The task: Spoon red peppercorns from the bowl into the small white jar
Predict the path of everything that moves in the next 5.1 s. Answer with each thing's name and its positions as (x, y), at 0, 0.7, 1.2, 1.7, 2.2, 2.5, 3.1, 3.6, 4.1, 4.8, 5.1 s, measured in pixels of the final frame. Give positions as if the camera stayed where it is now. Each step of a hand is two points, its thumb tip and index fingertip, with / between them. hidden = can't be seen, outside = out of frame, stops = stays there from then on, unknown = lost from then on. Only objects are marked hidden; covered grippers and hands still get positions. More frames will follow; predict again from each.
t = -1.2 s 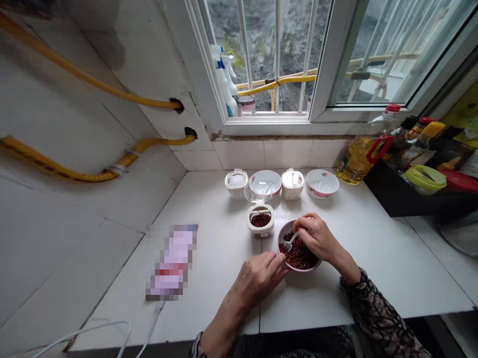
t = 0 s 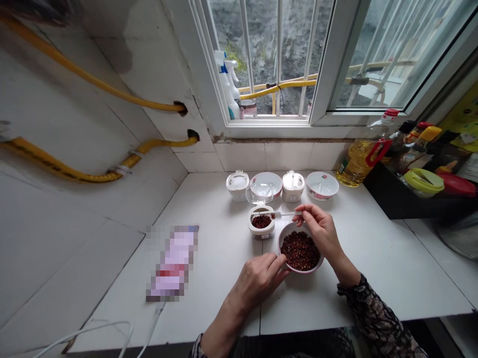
small white plastic spoon: (285, 214) (293, 236) (293, 238) (292, 226) (278, 218) (296, 230) (295, 238) (292, 243) (296, 243) (295, 248) (297, 242)
right hand: (302, 211)/(295, 212) (302, 226)/(296, 233) (306, 224)/(301, 230) (306, 217)/(301, 219) (297, 219)/(288, 219) (306, 223)/(301, 228) (308, 225)/(301, 229) (303, 229)/(297, 237) (305, 228)/(300, 235) (304, 233)/(299, 242) (307, 228)/(302, 234)

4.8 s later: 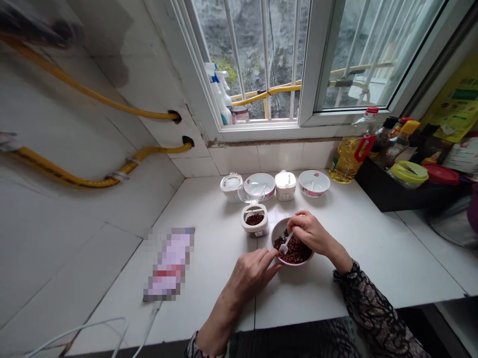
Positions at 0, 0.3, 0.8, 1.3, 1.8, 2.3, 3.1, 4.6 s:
small white plastic spoon: (287, 243) (289, 237) (290, 225) (262, 214) (282, 234) (287, 230) (264, 215) (283, 238)
right hand: (295, 228)/(290, 236) (299, 223)/(294, 229) (301, 213)/(297, 215) (281, 213)/(273, 216) (288, 221)/(284, 228) (296, 216)/(291, 220) (278, 215)/(271, 217) (289, 224)/(286, 231)

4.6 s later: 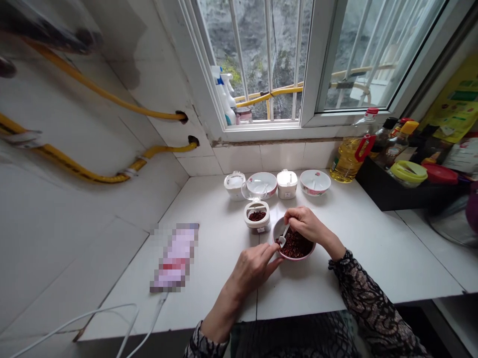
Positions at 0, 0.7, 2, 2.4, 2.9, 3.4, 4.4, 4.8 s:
small white plastic spoon: (285, 234) (285, 234) (278, 210) (289, 218) (287, 229) (290, 223) (285, 210) (286, 229)
right hand: (291, 220)/(287, 227) (293, 220)/(288, 226) (291, 206)/(283, 207) (300, 210)/(292, 214) (295, 215)/(289, 223) (297, 209)/(295, 213) (298, 201)/(292, 203) (290, 217)/(289, 224)

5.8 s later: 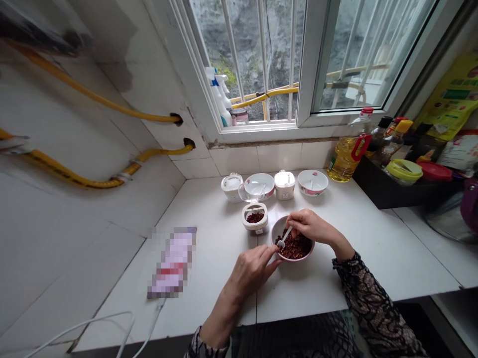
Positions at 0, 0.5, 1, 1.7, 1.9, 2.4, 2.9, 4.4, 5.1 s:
small white plastic spoon: (285, 238) (287, 234) (285, 221) (285, 216) (286, 222) (288, 227) (285, 231) stops
right hand: (289, 222)/(288, 231) (292, 216)/(290, 224) (291, 206)/(291, 211) (296, 205)/(290, 211) (294, 215)/(287, 221) (296, 215)/(291, 220) (292, 218)/(287, 225) stops

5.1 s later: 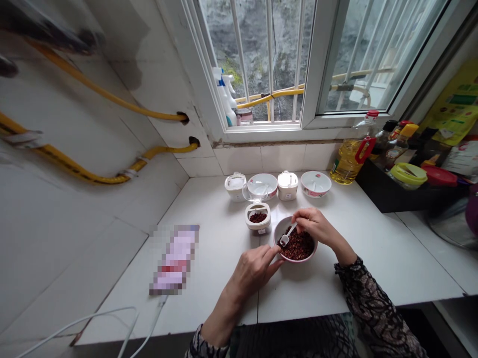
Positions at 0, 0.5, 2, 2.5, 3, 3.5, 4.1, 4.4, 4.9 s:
small white plastic spoon: (288, 234) (276, 206) (291, 228) (284, 214) (280, 215) (286, 233) (290, 224) (279, 205) (288, 218)
right hand: (297, 221)/(293, 225) (288, 203)/(283, 204) (301, 216)/(295, 221) (297, 206)/(293, 208) (294, 210)/(285, 212) (294, 220)/(288, 226) (302, 212)/(298, 214) (294, 201)/(289, 202) (300, 209)/(293, 213)

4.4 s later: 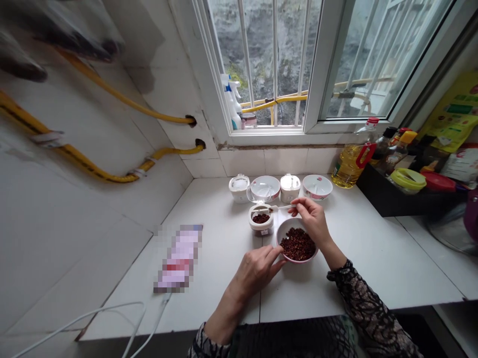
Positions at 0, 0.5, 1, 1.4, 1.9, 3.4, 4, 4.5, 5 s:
small white plastic spoon: (282, 207) (290, 220) (289, 233) (291, 229) (274, 213) (291, 234) (292, 233) (275, 212) (293, 239)
right hand: (296, 203)/(291, 204) (302, 211)/(295, 215) (298, 220)/(292, 226) (302, 216)/(297, 219) (285, 214)/(277, 215) (301, 221)/(295, 226) (302, 220)/(297, 222) (287, 213)/(279, 213) (299, 223)/(296, 231)

